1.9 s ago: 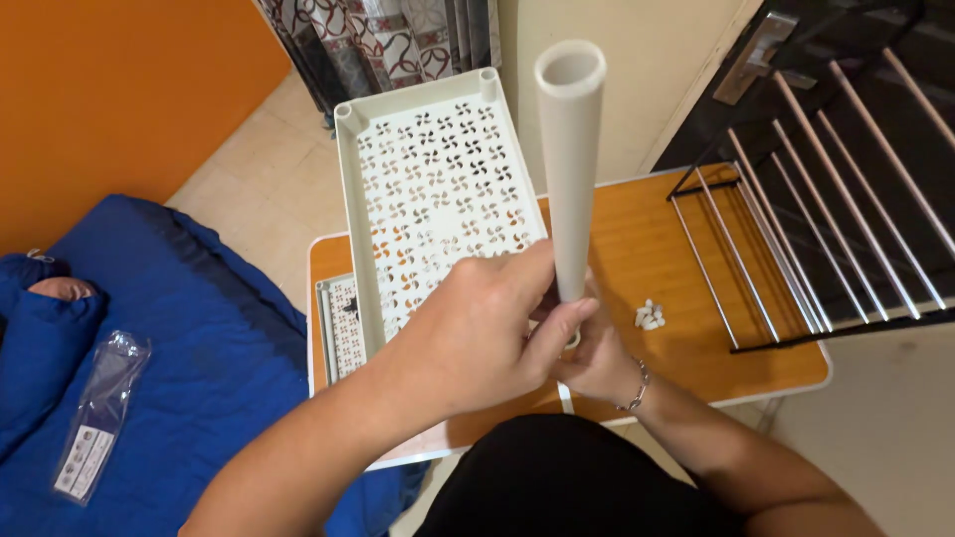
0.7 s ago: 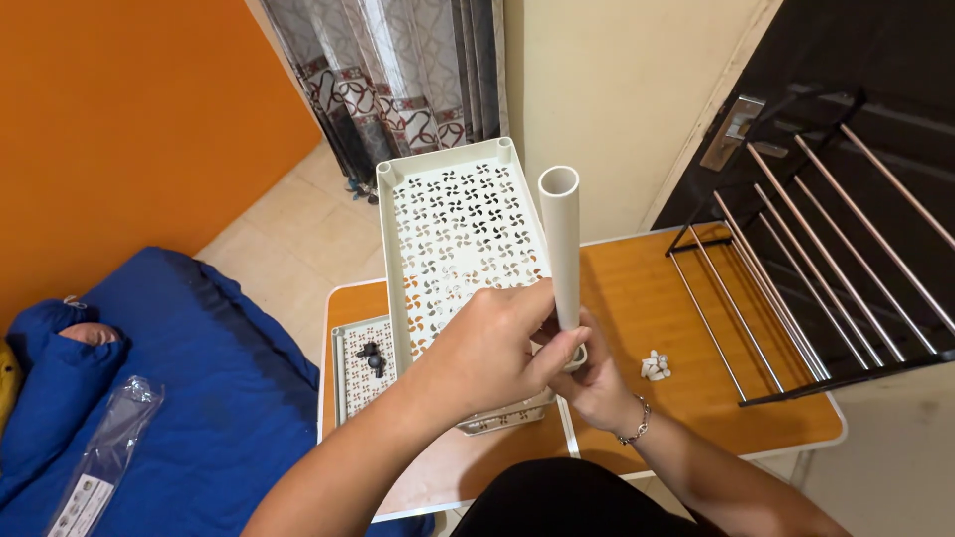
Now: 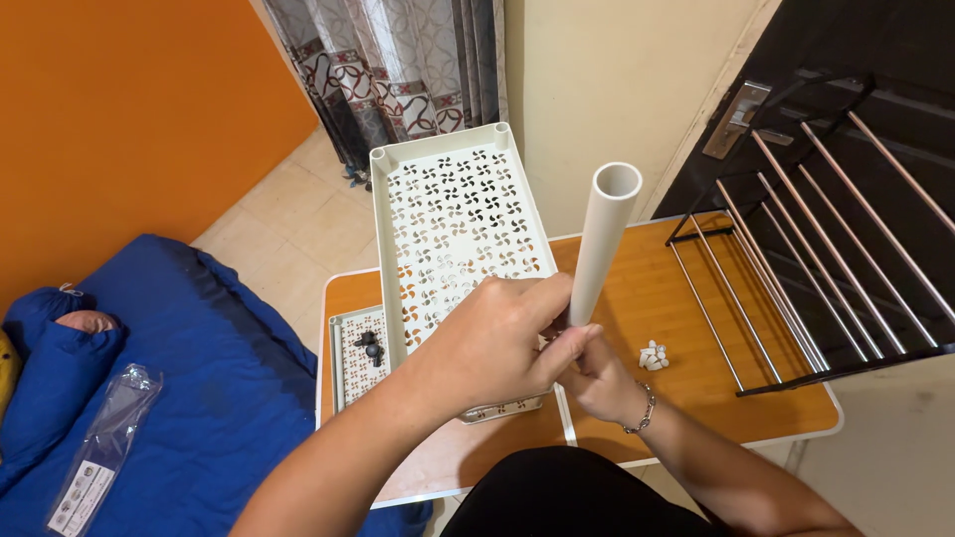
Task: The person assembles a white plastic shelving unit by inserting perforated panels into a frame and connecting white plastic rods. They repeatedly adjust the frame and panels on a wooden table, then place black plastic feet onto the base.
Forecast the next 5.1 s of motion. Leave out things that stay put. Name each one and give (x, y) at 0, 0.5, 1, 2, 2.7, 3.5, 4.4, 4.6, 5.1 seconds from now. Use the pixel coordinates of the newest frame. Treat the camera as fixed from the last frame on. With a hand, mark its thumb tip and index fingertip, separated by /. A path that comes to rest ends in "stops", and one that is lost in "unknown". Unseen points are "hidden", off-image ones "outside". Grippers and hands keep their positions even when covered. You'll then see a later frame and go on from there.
white plastic three-tier shelving unit: (460, 251) (455, 244) (460, 247) (453, 252) (491, 269) (521, 256) (488, 238) (496, 230) (499, 229)
white plastic rod: (600, 246) (598, 263) (638, 268) (612, 231) (682, 122) (631, 101) (671, 41) stops
left hand: (592, 333)/(571, 318) (590, 341)/(574, 323) (596, 343)/(588, 325) (584, 355)/(584, 297) (373, 248)/(347, 218) (439, 316)/(386, 296) (400, 366)/(393, 364) (402, 362)/(393, 369) (401, 369)/(399, 378)
right hand: (548, 361)/(541, 316) (546, 359)/(536, 336) (554, 367)/(551, 365) (556, 355)/(534, 328) (630, 215)/(594, 206) (645, 133)/(608, 138) (515, 312)/(515, 247) (497, 302)/(504, 232) (493, 285)/(506, 238)

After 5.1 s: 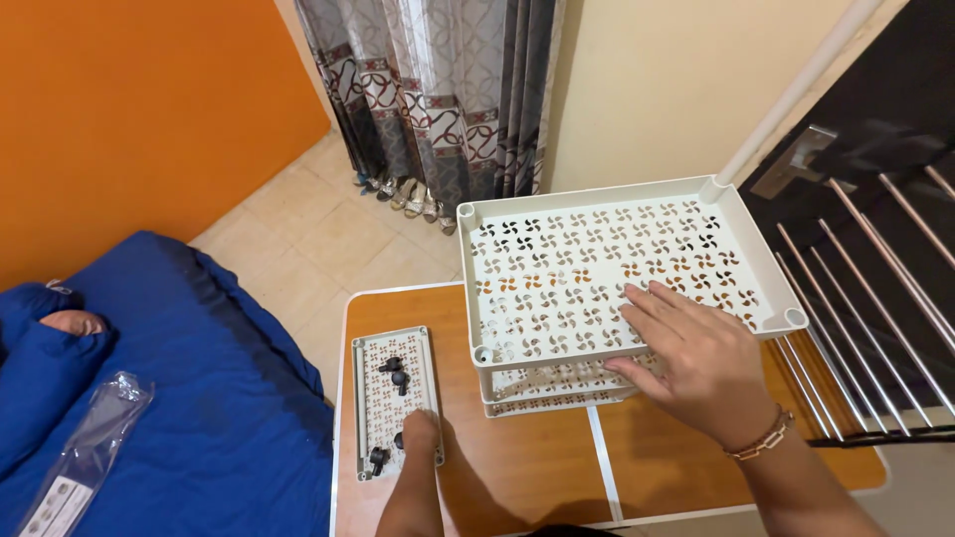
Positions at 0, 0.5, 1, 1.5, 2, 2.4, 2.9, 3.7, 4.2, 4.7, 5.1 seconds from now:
white plastic three-tier shelving unit: (604, 291) (620, 282) (622, 307) (628, 281) (635, 316) (590, 343) (630, 348) (653, 355) (651, 371) (634, 357) (648, 337)
white plastic rod: (798, 90) (798, 90) (798, 90) (683, 102) (596, 112) (540, 118) (422, 191) (456, 307) (451, 328) (452, 326) (472, 307)
white plastic rod: (361, 407) (361, 407) (361, 407) (361, 407) (361, 407) (361, 407) (361, 407) (361, 407) (361, 407) (361, 407) (393, 405)
white perforated tray with black casters: (395, 403) (395, 403) (395, 403) (395, 403) (395, 403) (395, 403) (395, 403) (395, 403) (395, 403) (412, 410) (429, 414)
left hand: (433, 412)/(429, 421) (425, 424)/(420, 420) (493, 387)/(442, 324) (569, 351)/(550, 331) (538, 331)/(515, 320) (484, 354)/(472, 354) (465, 401)/(459, 401) (516, 424)/(514, 431) (486, 453)/(473, 460) (448, 488)/(448, 479) (455, 494)/(448, 489)
right hand: (611, 362)/(629, 310) (631, 362)/(648, 300) (788, 379)/(782, 344) (793, 294)/(755, 290) (821, 298)/(827, 263) (683, 478)/(688, 455) (778, 409)/(791, 379) (803, 379)/(806, 352) (796, 387)/(793, 368) (649, 399)/(656, 375) (523, 395)/(538, 356)

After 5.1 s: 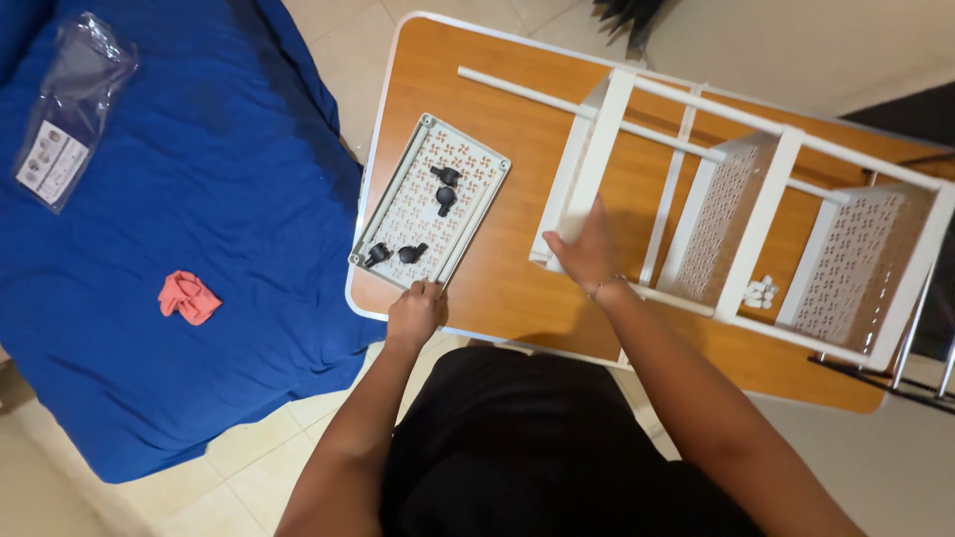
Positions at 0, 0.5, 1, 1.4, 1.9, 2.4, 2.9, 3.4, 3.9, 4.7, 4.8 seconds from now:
white plastic three-tier shelving unit: (743, 221) (771, 217) (750, 209) (732, 212) (759, 227) (750, 210) (749, 211) (717, 200) (696, 172) (695, 166) (693, 164)
white plastic rod: (519, 91) (526, 103) (516, 111) (529, 119) (529, 119) (529, 119) (529, 119) (524, 114) (535, 109) hidden hidden
white plastic rod: hidden hidden hidden hidden hidden hidden (475, 180) (494, 148) (537, 101) (542, 116) (543, 116)
white plastic rod: (392, 188) (417, 192) (427, 195) (429, 205) (431, 217) stops
white perforated tray with black casters: (431, 206) (451, 211) (460, 222) (473, 235) stops
left hand: (445, 295)/(438, 289) (440, 299)/(446, 288) (441, 281)/(437, 275) (437, 205)/(435, 188) (471, 284)/(469, 279) (503, 297)/(490, 284) (453, 214)/(460, 197) (457, 178)/(467, 154) (471, 98)/(462, 84) (494, 87)/(482, 88) (495, 87)/(481, 89)
right hand: (551, 233)/(586, 191) (570, 239)/(604, 192) (574, 240)/(607, 203) (603, 184)/(622, 162) (613, 183)/(632, 167) (608, 181)/(623, 170) (617, 183)/(634, 166) (627, 153)/(684, 114) (630, 124)/(646, 99) stops

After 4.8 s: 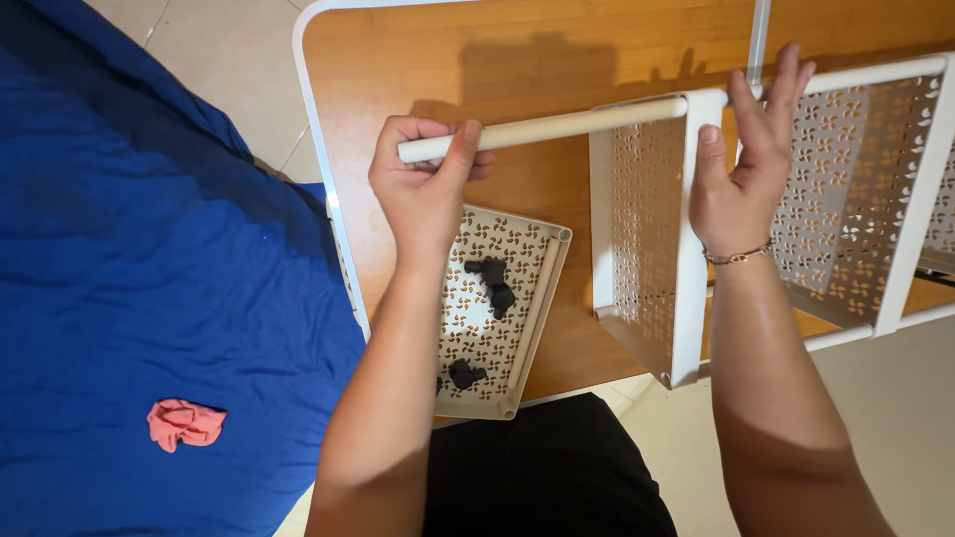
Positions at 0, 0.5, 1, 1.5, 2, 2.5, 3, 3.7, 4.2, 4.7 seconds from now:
white plastic three-tier shelving unit: (828, 206) (860, 212) (885, 198) (873, 214) (885, 222) (907, 226) (911, 231) (851, 256) (844, 262) (833, 256)
white plastic rod: hidden hidden hidden hidden hidden hidden (516, 141) (461, 123) stops
white plastic rod: (543, 128) (541, 130) (533, 138) (534, 131) (533, 132) (514, 120) (554, 139) (488, 115) stops
white perforated tray with black casters: (486, 310) (486, 310) (486, 310) (486, 310) (486, 310) (486, 310) (486, 310) (451, 323) stops
left hand: (468, 129)/(445, 136) (466, 128)/(439, 139) (459, 143)/(437, 155) (472, 119)/(444, 134) (470, 120)/(435, 121) (450, 180)/(396, 147) (481, 354)/(470, 340) (493, 325)/(485, 317) (490, 317)/(486, 310) (492, 347)/(483, 336)
right hand: (704, 126)/(721, 78) (709, 133)/(736, 80) (693, 138)/(716, 83) (690, 143)/(713, 88) (699, 142)/(716, 86) (699, 133)/(730, 74) (682, 229)/(714, 181) (618, 334)/(618, 314) (619, 330)/(615, 311) (616, 325)/(610, 304)

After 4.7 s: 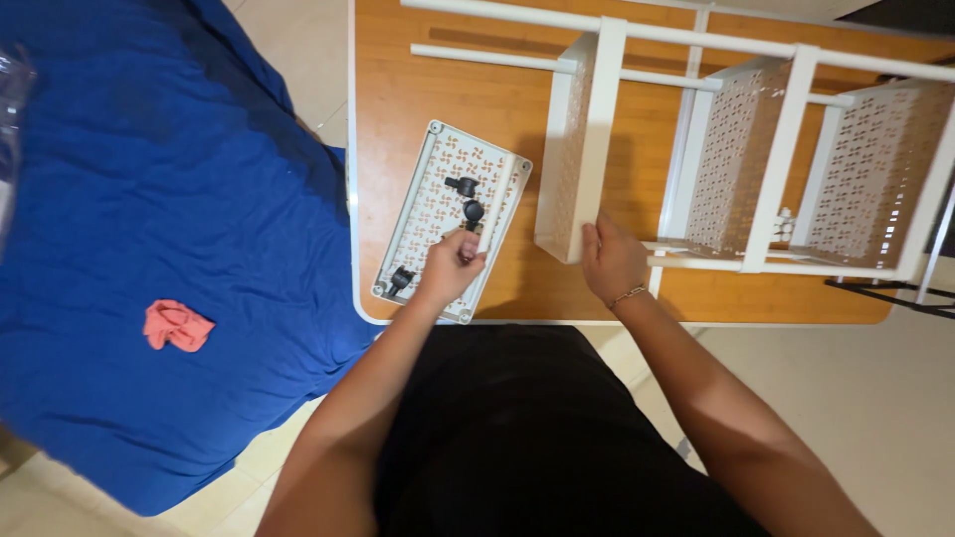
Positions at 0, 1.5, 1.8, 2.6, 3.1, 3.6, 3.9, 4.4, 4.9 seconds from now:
white plastic three-tier shelving unit: (754, 161) (724, 141) (725, 139) (732, 143) (734, 145) (726, 141) (727, 146) (726, 138) (695, 140)
white plastic rod: (485, 57) (485, 57) (485, 57) (485, 57) (485, 57) (485, 57) (485, 57) (485, 57) (458, 49)
white plastic rod: (500, 10) (500, 10) (500, 10) (500, 10) (500, 10) (500, 10) (500, 10) (500, 10) (467, 7)
white plastic rod: hidden (501, 245) (505, 240) (509, 224) (510, 221) (511, 226) (518, 231) (477, 230) (461, 234)
left hand: (486, 253)/(481, 243) (458, 271)/(470, 257) (458, 271)/(472, 255) (464, 256)/(476, 243) (466, 254)/(476, 241) (465, 255)/(470, 239) (467, 246)/(474, 229) (527, 264)/(546, 213) (519, 243)/(536, 220)
right hand: (588, 226)/(586, 214) (607, 214)/(604, 202) (603, 213)/(599, 201) (605, 217)/(602, 206) (605, 217)/(604, 205) (590, 232)/(613, 203) (571, 245)/(588, 232) (776, 247)/(832, 246) (847, 230)/(865, 223)

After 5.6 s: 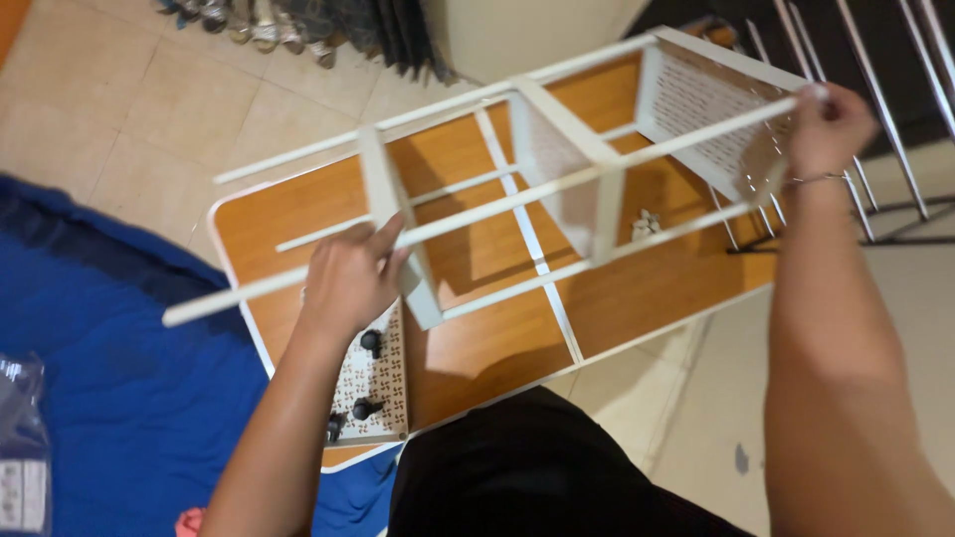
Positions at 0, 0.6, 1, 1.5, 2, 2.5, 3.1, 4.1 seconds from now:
white plastic three-tier shelving unit: (575, 176) (605, 150) (598, 137) (590, 124) (573, 132) (521, 123) stops
white plastic rod: (318, 236) (386, 243) (383, 268) (387, 274) (370, 269) (370, 269) (370, 269) hidden
white plastic rod: (286, 157) (299, 189) (306, 205) (303, 215) (330, 196) stops
white plastic rod: (276, 283) (274, 188) (267, 171) (255, 159) (230, 148) stops
white plastic rod: hidden hidden hidden hidden hidden (315, 345) (309, 314) (315, 238)
left hand: (405, 253)/(402, 222) (401, 145)/(407, 140) (391, 124)/(392, 131) (378, 116)/(373, 131) (310, 285)/(293, 270) (352, 370)/(344, 360) (344, 349)/(341, 329) (347, 275)/(356, 248)
right hand: (806, 90)/(818, 82) (755, 43)/(768, 26) (752, 42)/(760, 23) (751, 32)/(758, 11) (537, 172)/(531, 133) (468, 200)/(454, 155) (472, 194)/(467, 161) (479, 183)/(467, 156)

